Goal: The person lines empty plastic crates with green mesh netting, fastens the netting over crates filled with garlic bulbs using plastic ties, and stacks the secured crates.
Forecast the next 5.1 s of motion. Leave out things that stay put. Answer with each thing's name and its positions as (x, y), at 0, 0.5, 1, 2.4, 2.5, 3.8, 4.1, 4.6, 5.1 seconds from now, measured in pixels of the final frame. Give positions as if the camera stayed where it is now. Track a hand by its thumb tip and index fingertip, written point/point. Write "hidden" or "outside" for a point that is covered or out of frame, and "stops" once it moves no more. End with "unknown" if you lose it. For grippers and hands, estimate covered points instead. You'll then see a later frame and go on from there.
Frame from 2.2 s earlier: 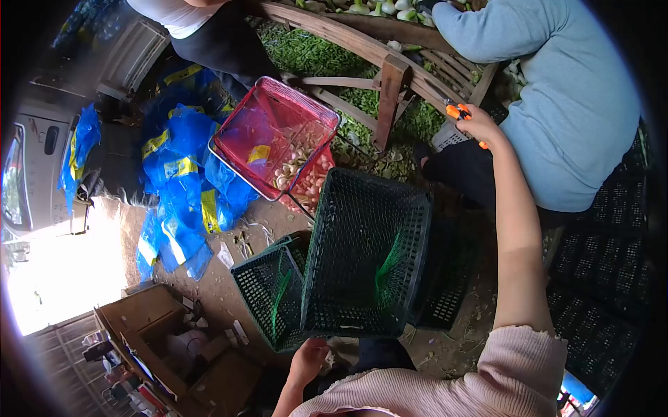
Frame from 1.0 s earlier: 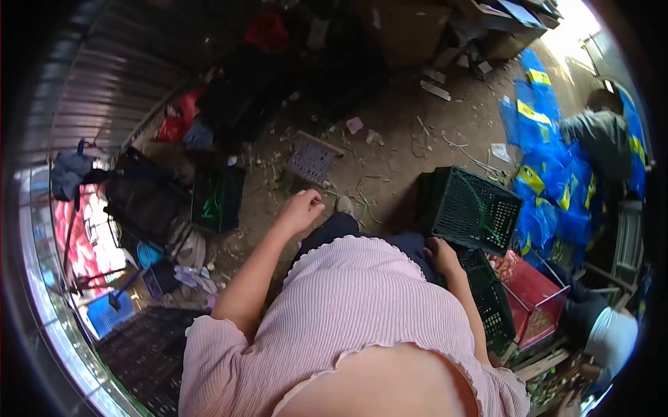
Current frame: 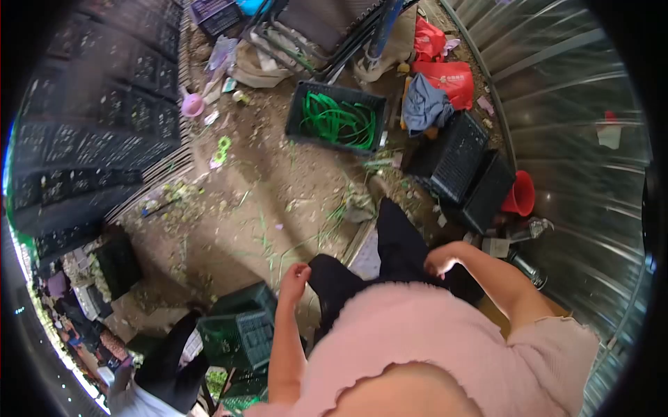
black plastic crate: (449, 156) (449, 156) (444, 158) (481, 162) (482, 174) (278, 205) stops
left hand: (309, 267)/(308, 265) (309, 159)/(307, 157) (408, 162)/(405, 159) (474, 250)/(478, 249) (449, 252)/(451, 253) (429, 302)/(431, 298) (418, 299)/(424, 296) (396, 156)/(396, 152) (414, 110)/(401, 107)
right hand: (434, 274)/(430, 273) (464, 176)/(474, 180) (457, 183)/(455, 187) (474, 231)/(482, 225) (471, 233)/(479, 226) (397, 244)/(390, 239) (410, 241)/(405, 236) (421, 147)/(427, 139) (435, 117)/(439, 119)

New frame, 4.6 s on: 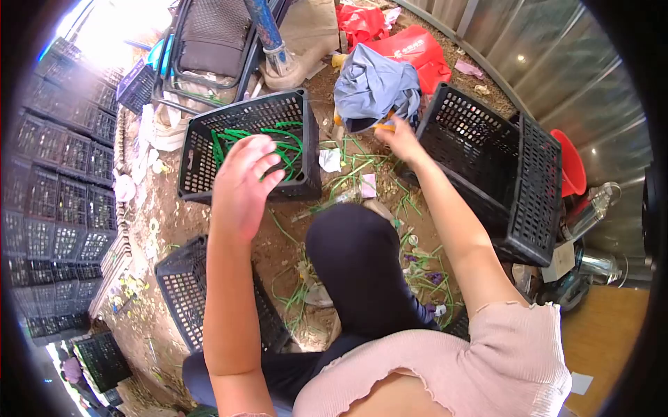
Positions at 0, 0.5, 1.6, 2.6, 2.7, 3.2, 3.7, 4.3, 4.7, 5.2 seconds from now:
black plastic crate: (198, 297) (198, 297) (198, 297) (233, 284) (232, 282) (233, 290) (228, 298) (228, 298) (228, 298) (236, 280)
stool draped with blue-gray clothing: (374, 85) (373, 85) (360, 59) (353, 53) stops
green mesh netting: hidden hidden hidden hidden hidden (271, 144) (143, 361) (179, 379) (235, 59) hidden
left hand: (254, 145)/(262, 139) (355, 89)/(337, 97) (279, 62)/(280, 63) (260, 325)/(258, 321) (258, 321)/(259, 316) (268, 330)/(261, 318) (162, 360)/(166, 335) outside (238, 338)/(234, 333) (268, 314)/(258, 306)
right hand: (376, 132)/(387, 116) (398, 91)/(407, 95) (389, 51)/(403, 44) (264, 153)/(263, 148) (271, 147)/(271, 141) (271, 136)/(276, 137) (154, 346)/(147, 342) (225, 367)/(220, 366) (344, 61)/(346, 53) (295, 154)/(293, 154)

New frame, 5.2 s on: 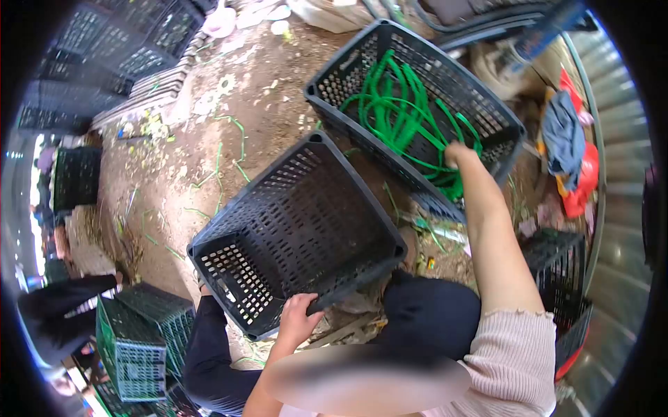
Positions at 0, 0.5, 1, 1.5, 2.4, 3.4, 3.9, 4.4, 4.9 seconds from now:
green mesh netting: (451, 172) (481, 128) outside (152, 401) outside (251, 413) (245, 411) (234, 410) (229, 408)
left hand: (322, 314)/(315, 296) (321, 313)/(331, 298) (124, 416)/(133, 407) outside outside/(234, 416) (243, 413)/(247, 411) (236, 411)/(242, 409) (224, 406)/(225, 401) (223, 405)/(227, 402)
right hand: (456, 164)/(451, 158) (499, 87)/(515, 76) outside (265, 294)/(252, 295) (242, 413)/(238, 413) (259, 415)/(250, 406) (253, 413)/(249, 405) (246, 415)/(246, 411) (243, 415)/(240, 408)

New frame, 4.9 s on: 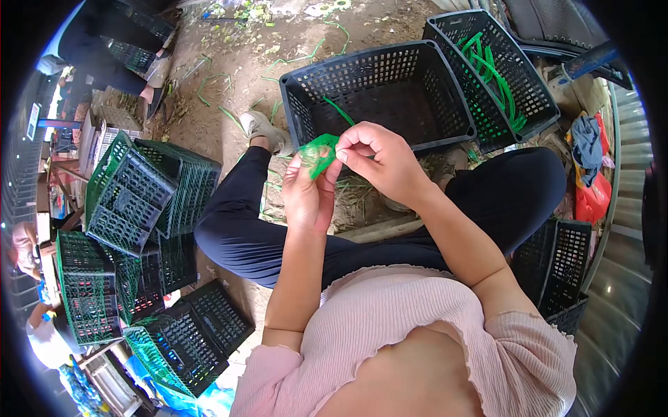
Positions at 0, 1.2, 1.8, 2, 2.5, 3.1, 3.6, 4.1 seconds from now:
green mesh netting: (319, 152) (313, 154) (327, 144) (323, 148) (319, 139) (343, 133) (344, 144) (335, 126)
left hand: (311, 149)/(319, 147) (274, 142)/(282, 137) (317, 157)/(320, 154) (303, 161)/(309, 160) (179, 168)/(184, 171) (204, 129)/(206, 130) (311, 106)/(316, 115) (289, 121)/(292, 128)
right hand: (343, 157)/(343, 147) (348, 199)/(349, 195) (333, 154)/(332, 147) (352, 134)/(348, 135) (475, 92)/(469, 94) (444, 103)/(440, 112) (336, 179)/(359, 111) (419, 98)/(413, 98)

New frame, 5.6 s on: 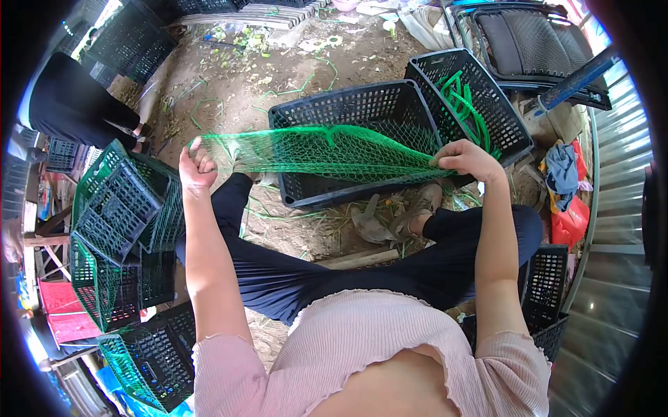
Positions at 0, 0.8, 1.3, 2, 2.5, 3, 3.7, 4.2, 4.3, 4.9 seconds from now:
black plastic crate: (357, 141) (357, 141) (357, 141) (357, 141) (357, 141) (357, 141) (357, 141) (357, 141) (357, 141) (343, 171)
green mesh netting: (328, 149) (327, 170) (351, 158) (353, 144) (329, 112) (328, 137) (337, 137) (344, 152) (347, 159) (345, 170)
left hand: (185, 147)/(195, 141) (142, 186)/(147, 166) (142, 193)/(154, 174) (277, 153)/(256, 148) (217, 138)/(209, 135) (235, 188)/(243, 194) (236, 183)/(241, 182) (248, 189)/(252, 195) (250, 204)/(254, 208) (275, 242)/(275, 240)
right hand: (446, 155)/(440, 160) (443, 163)/(440, 163) (504, 111)/(501, 118) (436, 120)/(440, 128) (422, 71)/(421, 78) (411, 101)/(416, 111) (430, 108)/(428, 109) (432, 138)/(432, 137) (433, 143)/(434, 148) (432, 180)/(428, 185)

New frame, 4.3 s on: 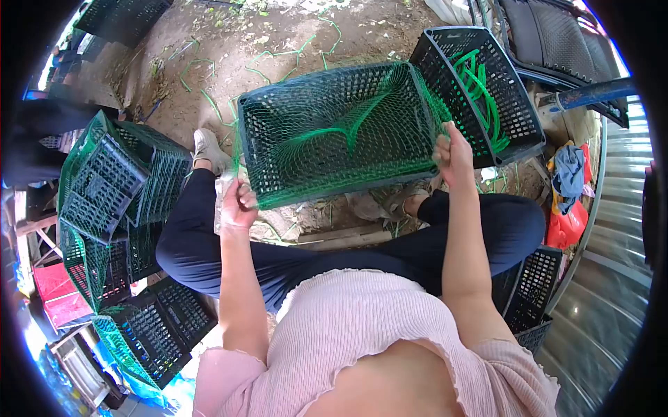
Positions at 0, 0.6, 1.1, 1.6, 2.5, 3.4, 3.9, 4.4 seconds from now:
black plastic crate: (336, 133) (340, 141) (339, 151) (340, 155) (44, 214) hidden hidden (117, 234)
black plastic crate: (530, 284) (530, 284) hidden hidden hidden hidden (545, 289) (603, 303)
green mesh netting: (344, 136) (342, 141) (343, 150) (337, 152) (35, 191) hidden hidden (96, 214)
left hand: (236, 180)/(239, 185) (263, 213)/(264, 211) (249, 177)/(254, 183) (265, 144)/(261, 144) (58, 285)/(57, 283) unknown
right hand: (444, 129)/(443, 135) (435, 161)/(430, 166) (440, 105)/(443, 106) (344, 160)/(336, 133) outside unknown

